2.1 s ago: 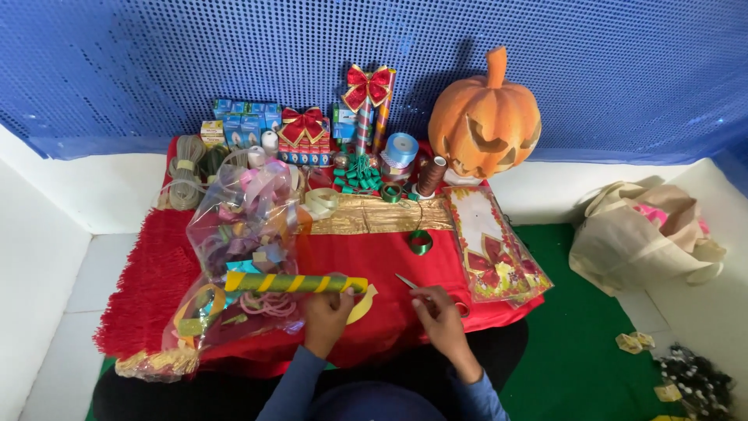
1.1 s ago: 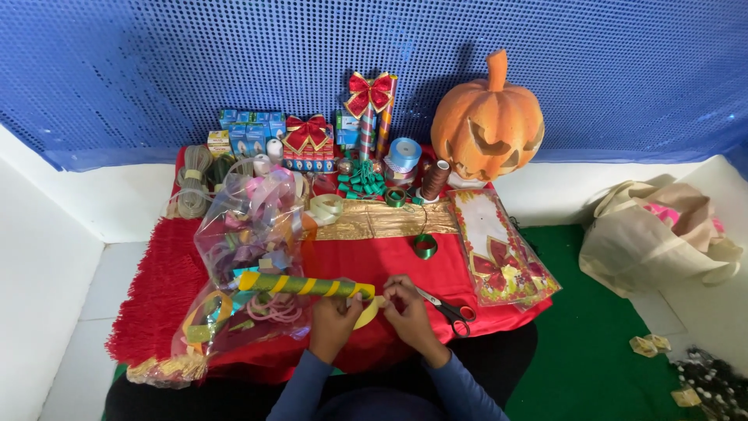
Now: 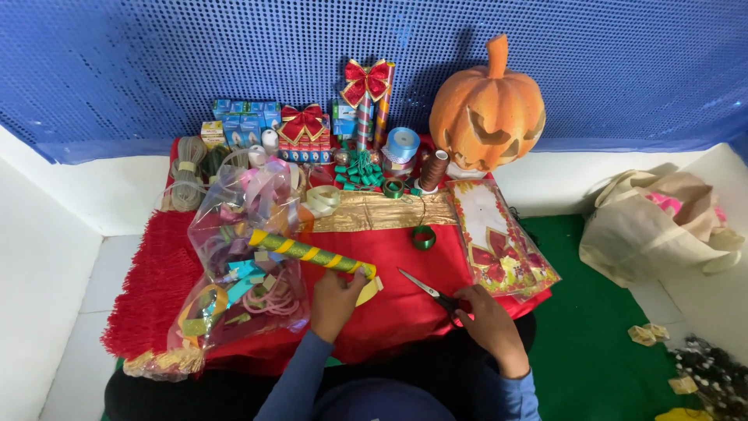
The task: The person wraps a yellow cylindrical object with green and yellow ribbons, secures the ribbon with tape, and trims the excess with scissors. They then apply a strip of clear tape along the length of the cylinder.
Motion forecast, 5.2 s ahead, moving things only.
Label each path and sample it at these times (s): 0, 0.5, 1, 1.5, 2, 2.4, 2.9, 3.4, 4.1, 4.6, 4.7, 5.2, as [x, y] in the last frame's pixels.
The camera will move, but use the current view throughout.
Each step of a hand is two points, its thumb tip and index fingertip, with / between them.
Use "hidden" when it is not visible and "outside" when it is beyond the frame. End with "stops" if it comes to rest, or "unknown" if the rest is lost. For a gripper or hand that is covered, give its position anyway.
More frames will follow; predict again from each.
yellow tube wrapped in green ribbon: [312, 254] [307, 254] [295, 255] [301, 258] [304, 260] stops
scissors with black and red handles: [439, 297] [434, 303] [423, 316] [409, 317] [401, 316] [401, 315] [403, 313] [404, 312] [407, 313] [450, 293] stops
left hand: [362, 270]/[354, 279] [355, 265]/[349, 269] [344, 261]/[341, 265] [351, 266]/[347, 272] [354, 270]/[347, 281] [355, 271]/[346, 284] [355, 271]/[346, 286] [354, 271]/[346, 284] [355, 270]/[346, 286] [358, 272]/[349, 288] stops
right hand: [458, 313]/[455, 298] [451, 329]/[453, 314] [428, 356]/[431, 326] [412, 356]/[418, 334] [403, 339]/[396, 333] [408, 334]/[394, 333] [411, 334]/[397, 332] [413, 333]/[399, 333] [410, 335]/[402, 330] [462, 319]/[462, 292] [464, 315]/[462, 290] [464, 290]/[466, 285]

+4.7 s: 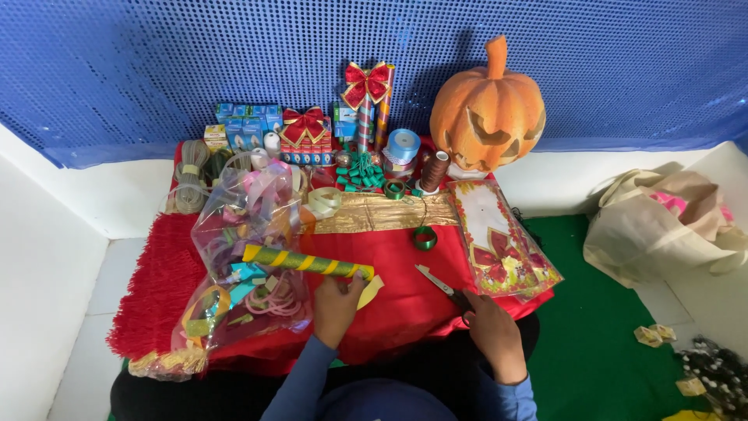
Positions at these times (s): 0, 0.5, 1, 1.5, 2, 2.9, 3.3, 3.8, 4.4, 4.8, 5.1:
yellow tube wrapped in green ribbon: [309, 263] [310, 263] [313, 267] [327, 283] [310, 259] [320, 254] [321, 254] stops
roll of clear yellowish tape: [360, 289] [360, 290] [361, 294] [361, 299] [349, 272] [351, 283] stops
left hand: [359, 274]/[351, 289] [361, 274]/[354, 288] [363, 273]/[353, 293] [382, 284]/[359, 304] [359, 266]/[354, 261] [360, 282]/[365, 274] stops
right hand: [465, 315]/[463, 290] [465, 290]/[467, 285] [427, 273]/[432, 269] [429, 271]/[430, 270] [439, 266]/[438, 265] [375, 283]/[375, 288] [373, 278]/[378, 287] [372, 279]/[377, 286] [369, 287]/[373, 290] stops

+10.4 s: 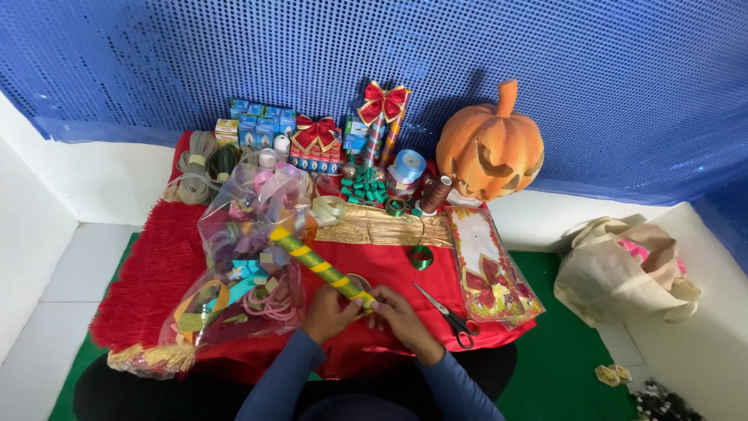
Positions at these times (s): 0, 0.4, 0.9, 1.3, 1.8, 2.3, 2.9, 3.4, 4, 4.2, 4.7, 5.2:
yellow tube wrapped in green ribbon: [324, 270] [316, 276] [317, 275] [382, 254] [506, 262] [699, 327] [469, 285] [446, 281] stops
right hand: [371, 303]/[368, 306] [372, 299]/[368, 293] [371, 297]/[371, 299] [410, 300]/[406, 305] [502, 308]/[495, 307] [612, 351]/[620, 348] [473, 321]/[467, 320] [443, 314]/[439, 313] stops

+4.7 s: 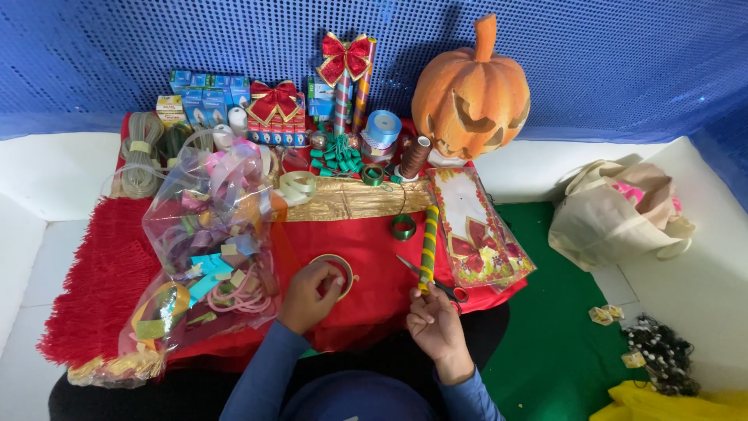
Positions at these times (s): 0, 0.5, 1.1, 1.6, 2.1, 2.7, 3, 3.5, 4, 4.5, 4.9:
yellow tube wrapped in green ribbon: [429, 248] [428, 249] [478, 234] [452, 239] [447, 234] [434, 232] [388, 256] [371, 281] [373, 281] [376, 288] [384, 290]
left hand: [340, 278]/[340, 280] [339, 279]/[338, 281] [340, 280]/[340, 280] [340, 280]/[339, 281] [339, 280]/[339, 282] [328, 264]/[331, 261] [345, 263]/[319, 222] [332, 276]/[318, 250] [334, 280]/[315, 254] [339, 291]/[319, 265] [346, 299]/[332, 272]
right hand: [429, 285]/[425, 286] [428, 285]/[424, 286] [471, 281]/[464, 281] [450, 279]/[445, 280] [456, 283]/[454, 284] [434, 292]/[441, 285] [424, 305]/[412, 290] [432, 301]/[423, 290] [427, 303]/[426, 283] [427, 303]/[429, 287] [433, 300]/[436, 285]

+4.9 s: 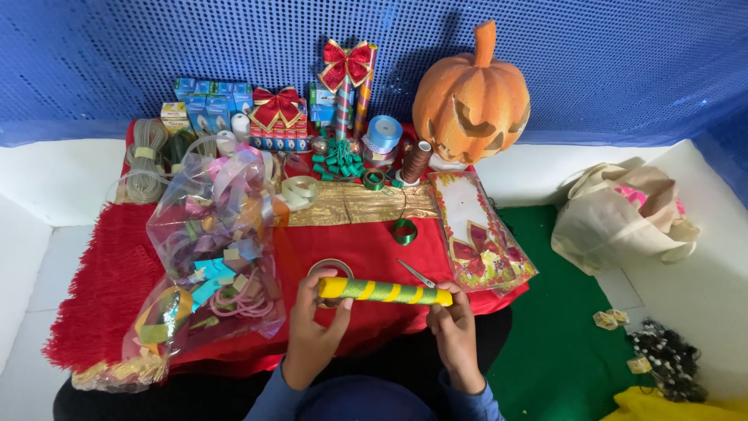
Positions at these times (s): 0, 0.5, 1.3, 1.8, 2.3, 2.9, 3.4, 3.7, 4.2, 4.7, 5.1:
yellow tube wrapped in green ribbon: [386, 292] [402, 294] [401, 310] [351, 342] [348, 355] [348, 362] [352, 366] [353, 365] [354, 366] [346, 361] [336, 355]
left hand: [348, 301]/[335, 274] [348, 305]/[340, 274] [359, 333]/[350, 308] [288, 345]/[284, 359] [281, 357]/[276, 383] [279, 364]/[275, 388] [283, 367]/[276, 388] [286, 367]/[277, 389] [290, 368]/[280, 385] [283, 368]/[272, 390] [274, 373]/[273, 385]
right hand: [435, 303]/[437, 287] [453, 305]/[468, 292] [453, 309]/[465, 293] [409, 337]/[409, 313] [403, 349]/[402, 324] [411, 353]/[408, 341] [412, 354]/[410, 344] [412, 353]/[418, 349] [410, 354]/[419, 352] [405, 342]/[406, 343] [418, 317]/[395, 332]

